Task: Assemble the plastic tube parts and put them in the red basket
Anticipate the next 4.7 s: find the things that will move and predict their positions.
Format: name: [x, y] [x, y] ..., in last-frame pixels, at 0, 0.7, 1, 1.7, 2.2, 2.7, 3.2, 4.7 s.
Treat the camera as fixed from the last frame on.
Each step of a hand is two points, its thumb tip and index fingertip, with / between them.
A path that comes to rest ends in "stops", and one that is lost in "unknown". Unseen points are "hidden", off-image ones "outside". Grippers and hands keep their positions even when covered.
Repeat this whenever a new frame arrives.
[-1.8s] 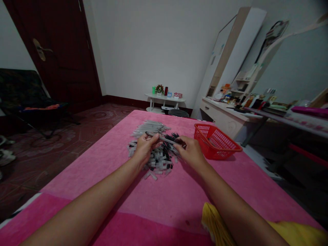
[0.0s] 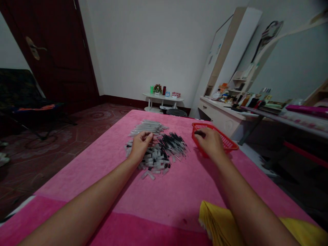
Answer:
thin black pen refill: hidden hidden hidden [175, 143] [174, 143] [173, 142] [167, 142] hidden
left hand: [155, 133]/[153, 135] [141, 139]/[143, 137] [141, 141]/[143, 138] [143, 138]/[147, 136] [144, 138]/[149, 137] [144, 139]/[150, 137] [145, 142]/[154, 140] [143, 135]/[146, 132]
right hand: [196, 135]/[195, 133] [176, 154]/[173, 154] [178, 153]/[176, 153] [180, 149]/[178, 147] [180, 150]/[176, 147] [181, 149]/[178, 148] [182, 147]/[177, 145] [172, 166]/[167, 164]

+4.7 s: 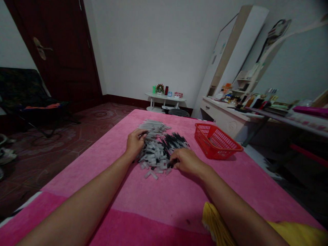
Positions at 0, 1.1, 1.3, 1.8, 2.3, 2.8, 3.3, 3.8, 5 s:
gray plastic pen barrel: [143, 133] [161, 140] [161, 141] [163, 143] [165, 142] [165, 144] [164, 144] [164, 144] [144, 132]
left hand: [146, 135]/[149, 132] [157, 143]/[164, 141] [157, 143]/[164, 141] [158, 145]/[166, 143] [158, 144]/[166, 142] [160, 145]/[167, 144] [159, 145]/[165, 144] [159, 145]/[165, 144] [152, 131]/[147, 131]
right hand: [175, 167]/[170, 164] [175, 148]/[173, 145] [175, 148]/[174, 146] [175, 148]/[174, 145] [173, 146]/[174, 146] [174, 144]/[176, 153] [173, 147]/[176, 153] [174, 145]/[175, 150] [180, 153]/[179, 151]

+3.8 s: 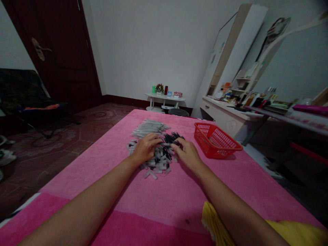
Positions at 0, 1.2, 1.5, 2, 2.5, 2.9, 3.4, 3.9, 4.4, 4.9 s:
gray plastic pen barrel: [163, 143] [142, 132] [143, 132] [144, 132] [148, 133] [149, 133] [149, 133] [149, 133] [155, 138] [159, 139]
clear pen cap with black clip: hidden hidden [176, 154] [174, 152] [177, 141] [177, 140] [175, 144] stops
left hand: [158, 145]/[164, 143] [151, 131]/[146, 130] [151, 132]/[147, 131] [152, 132]/[147, 131] [157, 133]/[151, 131] [157, 133]/[151, 132] [157, 133]/[152, 132] [158, 134]/[152, 132] [161, 135]/[159, 135] [163, 138]/[157, 138]
right hand: [173, 144]/[174, 150] [180, 152]/[179, 151] [175, 156]/[177, 155] [176, 155]/[173, 153] [176, 140]/[177, 140] [175, 141]/[178, 140] [173, 143]/[173, 145] [172, 144]/[172, 141] [173, 145]/[171, 142] [175, 144]/[173, 143]

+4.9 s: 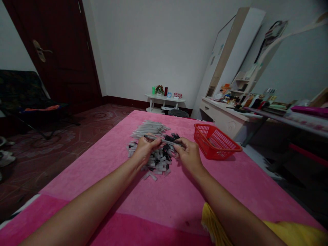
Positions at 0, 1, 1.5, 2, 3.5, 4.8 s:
gray plastic pen barrel: [158, 140] [201, 127] hidden hidden hidden hidden
left hand: [162, 139]/[156, 139] [146, 132]/[146, 132] [145, 140]/[150, 138] [146, 141]/[149, 140] [146, 139]/[150, 138] [149, 139]/[154, 139]
right hand: [175, 146]/[172, 145] [205, 130]/[202, 126] [212, 140]/[211, 139] unknown

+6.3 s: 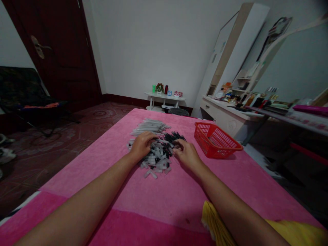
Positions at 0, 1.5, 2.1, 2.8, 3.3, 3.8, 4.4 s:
gray plastic pen barrel: [155, 138] [150, 137] [165, 142] stops
right hand: [175, 150]/[172, 145] [176, 143]/[178, 142] [175, 145]/[176, 142] [176, 146]/[174, 144] [175, 143]/[176, 146] [174, 144]/[175, 148] [174, 144]/[175, 149]

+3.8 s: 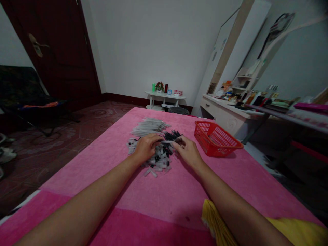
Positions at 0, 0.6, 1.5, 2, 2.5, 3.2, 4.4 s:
gray plastic pen barrel: [165, 141] [165, 143] [165, 142] [165, 142] [156, 138] [144, 129] [160, 136]
clear pen cap with black clip: hidden hidden hidden hidden hidden [170, 153] [174, 143]
left hand: [158, 143]/[165, 141] [159, 143]/[165, 141] [158, 143]/[165, 141] [159, 143]/[165, 142] [156, 140]/[160, 138] [153, 130]/[148, 128] [163, 134]/[158, 134]
right hand: [174, 143]/[175, 146] [174, 143]/[175, 148] [175, 142]/[175, 148] [175, 143]/[176, 150] [173, 143]/[173, 152] [170, 155]/[170, 154] [175, 143]/[172, 142]

